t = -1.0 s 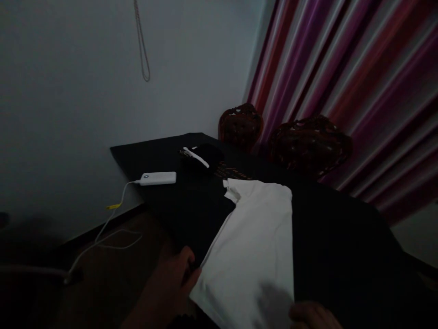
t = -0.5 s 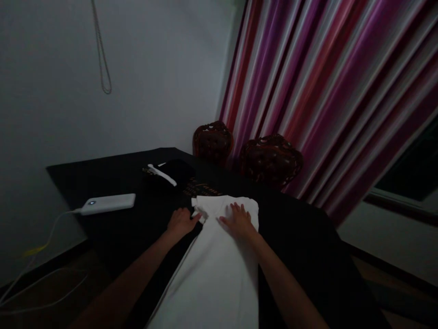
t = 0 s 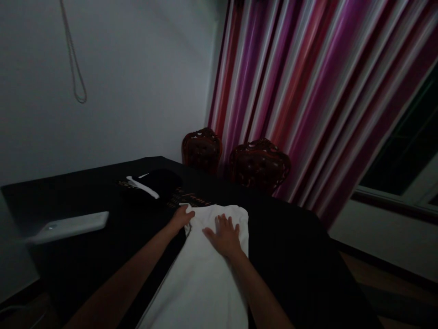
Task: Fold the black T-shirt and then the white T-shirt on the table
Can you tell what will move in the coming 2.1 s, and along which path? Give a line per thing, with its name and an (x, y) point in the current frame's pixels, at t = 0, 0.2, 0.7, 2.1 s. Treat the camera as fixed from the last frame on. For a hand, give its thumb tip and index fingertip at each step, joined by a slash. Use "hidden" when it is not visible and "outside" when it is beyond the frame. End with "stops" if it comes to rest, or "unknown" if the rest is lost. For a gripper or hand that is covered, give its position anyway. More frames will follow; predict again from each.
white T-shirt: (204, 270) (209, 272) (213, 282) hidden
left hand: (198, 211)/(196, 211) (207, 229)/(216, 221) (190, 246)/(206, 244) unknown
right hand: (210, 226)/(219, 216) (247, 209)/(240, 208) (221, 226)/(221, 215) unknown

